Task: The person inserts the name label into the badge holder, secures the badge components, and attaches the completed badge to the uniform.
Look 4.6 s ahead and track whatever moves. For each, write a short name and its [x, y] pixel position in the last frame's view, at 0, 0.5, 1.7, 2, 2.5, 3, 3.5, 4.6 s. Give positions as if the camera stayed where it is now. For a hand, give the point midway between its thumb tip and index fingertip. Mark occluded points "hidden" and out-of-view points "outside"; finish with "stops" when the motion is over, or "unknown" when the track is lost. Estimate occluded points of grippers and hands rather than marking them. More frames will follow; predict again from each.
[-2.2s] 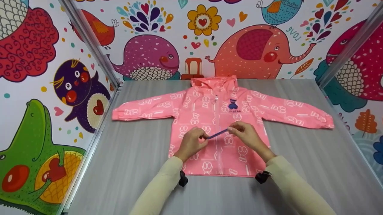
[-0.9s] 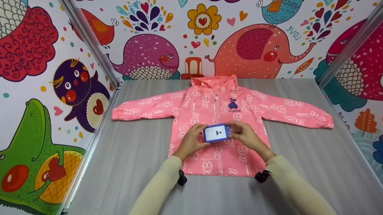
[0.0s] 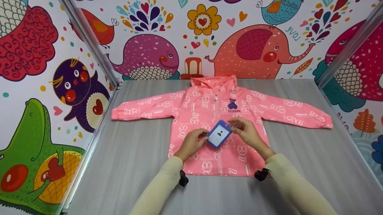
metal badge clip with clear strap: hidden hidden [238, 129] [239, 126] [234, 112] [229, 107] [228, 110] [223, 113]
right hand: [229, 127] [228, 126] [240, 133] [239, 129] [236, 112] [228, 109] [226, 110] [221, 112]

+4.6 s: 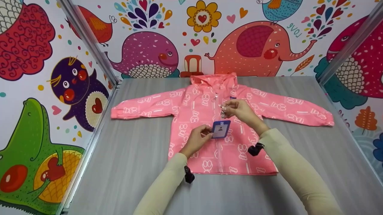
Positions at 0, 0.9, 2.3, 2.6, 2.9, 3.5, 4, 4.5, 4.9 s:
blue badge holder with name card: [221, 129] [220, 124] [218, 131] [221, 130] [222, 131] [222, 131] [224, 131] [227, 128] [229, 127]
metal badge clip with clear strap: [223, 111] [223, 110] [220, 111] [221, 110] [222, 112] [224, 112] [225, 112] [227, 109] [230, 107]
left hand: [213, 135] [221, 121] [221, 120] [223, 119] [223, 120] [224, 120] [226, 119] [228, 117] [230, 116]
right hand: [221, 111] [222, 109] [220, 109] [220, 108] [221, 109] [223, 110] [224, 109] [229, 106] [232, 103]

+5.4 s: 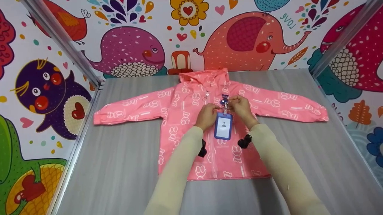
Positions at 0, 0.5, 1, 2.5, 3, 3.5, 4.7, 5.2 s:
left hand: [218, 113] [219, 106] [219, 105] [219, 104] [220, 104] [220, 103] stops

